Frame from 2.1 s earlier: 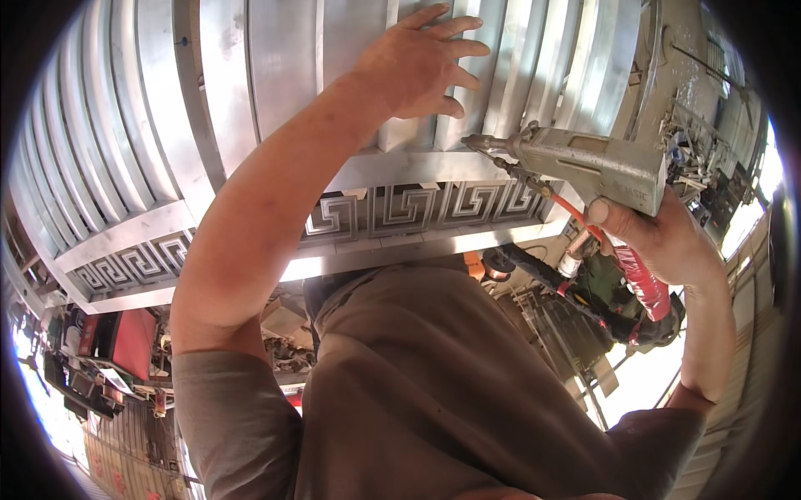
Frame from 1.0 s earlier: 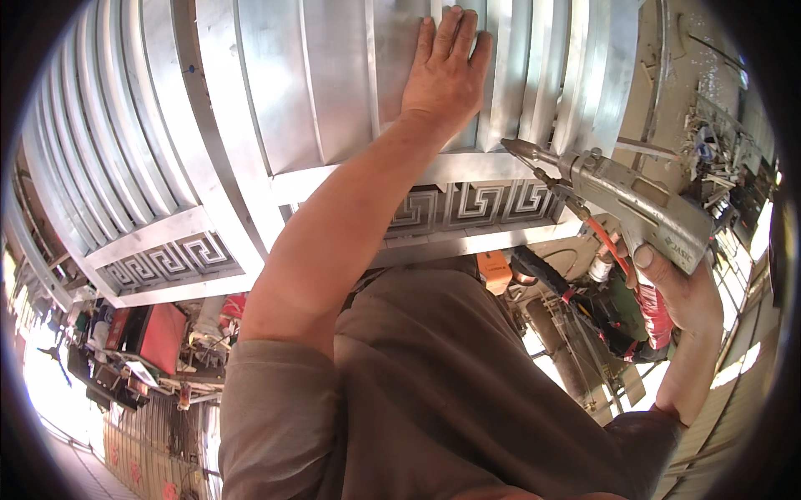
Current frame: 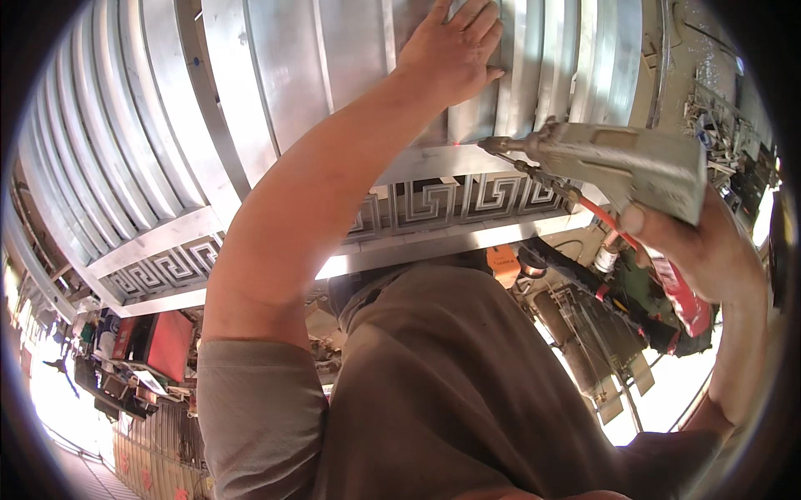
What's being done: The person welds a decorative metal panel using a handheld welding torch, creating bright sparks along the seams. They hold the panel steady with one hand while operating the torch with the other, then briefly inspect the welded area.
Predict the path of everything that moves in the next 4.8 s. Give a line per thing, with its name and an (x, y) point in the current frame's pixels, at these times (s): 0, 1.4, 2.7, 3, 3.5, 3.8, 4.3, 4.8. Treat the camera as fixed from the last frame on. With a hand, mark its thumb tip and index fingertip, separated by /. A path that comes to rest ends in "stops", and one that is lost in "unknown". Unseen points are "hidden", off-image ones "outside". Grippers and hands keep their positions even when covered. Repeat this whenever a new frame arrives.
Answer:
handheld laser welding torch with red-wrapped grip: (616, 165) (515, 114) (528, 118) (566, 141) (619, 180) (601, 202) (568, 208) (564, 199)
left hand: (504, 67)/(498, 18) (505, 72)/(516, 42) (483, 99)/(505, 44) (481, 61)/(517, 21) (508, 56)/(505, 24) (467, 54)/(454, 53) (524, 196)/(523, 177) (523, 190)/(517, 170)
right hand: (628, 214)/(620, 178) (494, 153)/(526, 139) (509, 162)/(539, 131) (552, 190)/(578, 151) (613, 226)/(617, 195) (589, 242)/(592, 210) (571, 249)/(572, 195) (573, 237)/(565, 183)

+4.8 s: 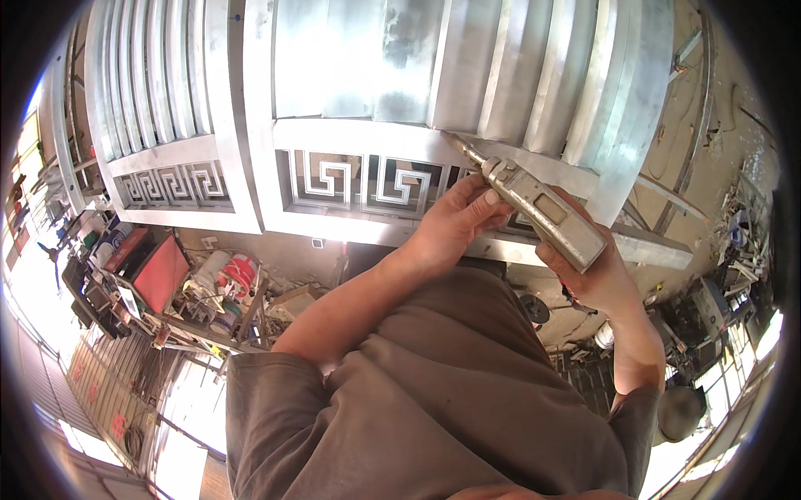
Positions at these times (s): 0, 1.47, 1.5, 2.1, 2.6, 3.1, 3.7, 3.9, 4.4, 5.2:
handheld laser welding torch with red-wrapped grip: (541, 212) (634, 252) (633, 252) (652, 192) (537, 79) (527, 86) (521, 98) stops
left hand: (494, 190)/(501, 178) (552, 41)/(554, 3) (552, 41)/(554, 3) (551, 44)/(553, 7) (567, 58)/(566, 11) (566, 59)/(567, 19) (571, 53)/(569, 15) (566, 57)/(571, 26) (569, 52)/(578, 29) (571, 47)/(576, 25)
right hand: (538, 253)/(544, 194) (632, 288)/(623, 264) (630, 289)/(623, 263) (641, 237)/(652, 232) (509, 97)/(544, 117) (502, 109)/(540, 132) (495, 126)/(532, 127) (492, 123)/(524, 121) (493, 128)/(523, 117) (488, 119)/(524, 110)

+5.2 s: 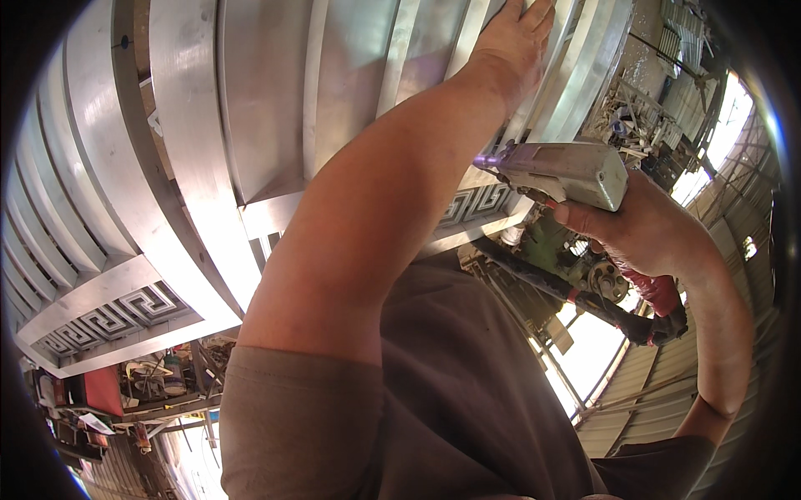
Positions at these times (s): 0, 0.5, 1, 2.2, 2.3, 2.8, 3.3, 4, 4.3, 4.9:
handheld laser welding torch with red-wrapped grip: (567, 174) (598, 187) (629, 220) (600, 188) (596, 186) (634, 228) (588, 160) (577, 159) stops
left hand: (540, 55)/(543, 29) (539, 62)/(552, 24) (533, 58)/(541, 20) (525, 83)/(559, 32) (527, 99)/(548, 41) (540, 86)/(548, 39) (545, 80)/(551, 37) stops
right hand: (557, 212)/(555, 175) (588, 230)/(592, 188) (626, 250)/(624, 230) (604, 222)/(596, 200) (596, 221)/(591, 207) (636, 261)/(622, 219) (588, 192)/(583, 176) (577, 190)/(584, 194) (576, 189)/(577, 187) (573, 197)/(573, 176)

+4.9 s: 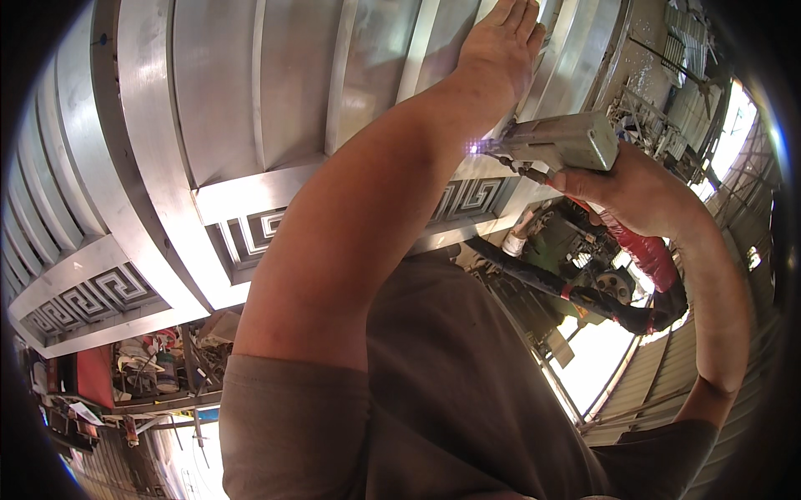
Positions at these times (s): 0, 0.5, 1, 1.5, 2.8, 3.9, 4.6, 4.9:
handheld laser welding torch with red-wrapped grip: (559, 144) (568, 150) (579, 160) (623, 194) (666, 254) (658, 232) (649, 228) (620, 178)
left hand: (532, 62)/(536, 22) (531, 61)/(539, 22) (527, 58)/(539, 23) (527, 65)/(533, 20) (521, 108)/(537, 58) (537, 65)/(552, 40) (549, 68)/(529, 66) (549, 84)/(498, 53)
right hand: (555, 185)/(559, 165) (560, 185)/(564, 159) (569, 193)/(569, 161) (610, 226)/(600, 194) (634, 268)/(624, 222) (637, 259)/(617, 217) (619, 244)/(609, 212) (591, 170)/(579, 162)

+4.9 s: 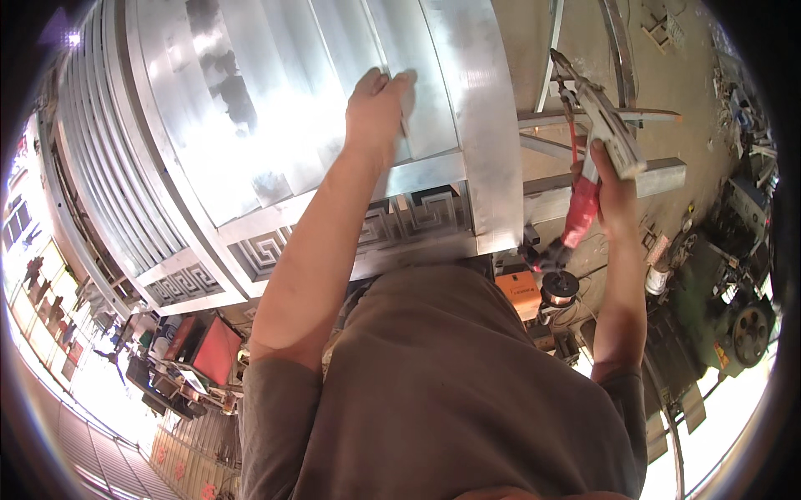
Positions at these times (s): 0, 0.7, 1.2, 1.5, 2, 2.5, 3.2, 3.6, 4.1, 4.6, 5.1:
handheld laser welding torch with red-wrapped grip: (603, 127) (594, 109) (568, 150) stops
left hand: (406, 72)/(378, 74) (421, 141)/(402, 127) (433, 158)/(409, 128) (448, 152)/(405, 128) (436, 149)/(406, 135) (412, 160)/(407, 144) (419, 159)/(412, 148) (372, 109)/(368, 93) (385, 61)/(385, 11) unknown
right hand: (591, 140)/(584, 136) (592, 121)/(586, 120) (594, 147)/(614, 137) (420, 117)/(401, 105) (410, 123)/(412, 116) (412, 125)/(408, 118) (411, 124)/(412, 117) (413, 126)/(408, 118) (415, 130)/(412, 120) (413, 130)/(406, 119) (607, 125)/(606, 131)

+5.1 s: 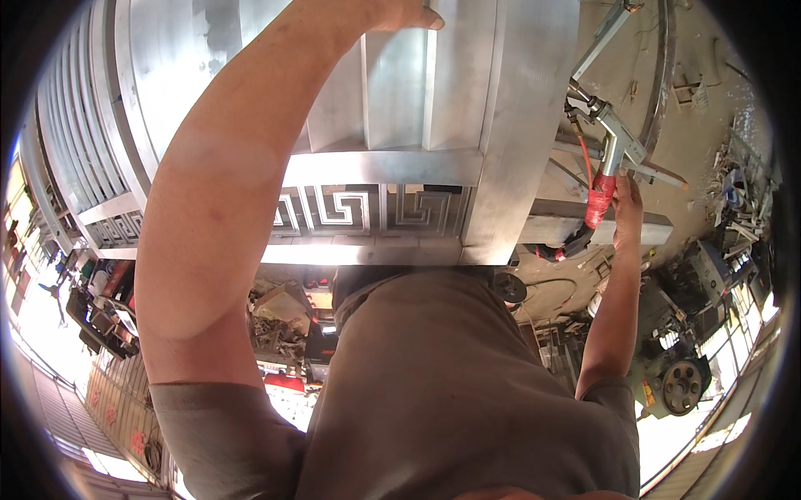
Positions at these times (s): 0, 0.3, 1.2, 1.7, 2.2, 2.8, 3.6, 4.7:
handheld laser welding torch with red-wrapped grip: (617, 137) (614, 140) (663, 486) hidden (460, 93) (457, 105) (454, 109) (458, 114)
left hand: (435, 22)/outside (434, 22)/outside (443, 24)/outside (455, 27)/outside (464, 6)/outside (461, 13)/outside outside outside
right hand: (623, 171)/(617, 173) (609, 164)/(598, 163) outside/(658, 471) unknown

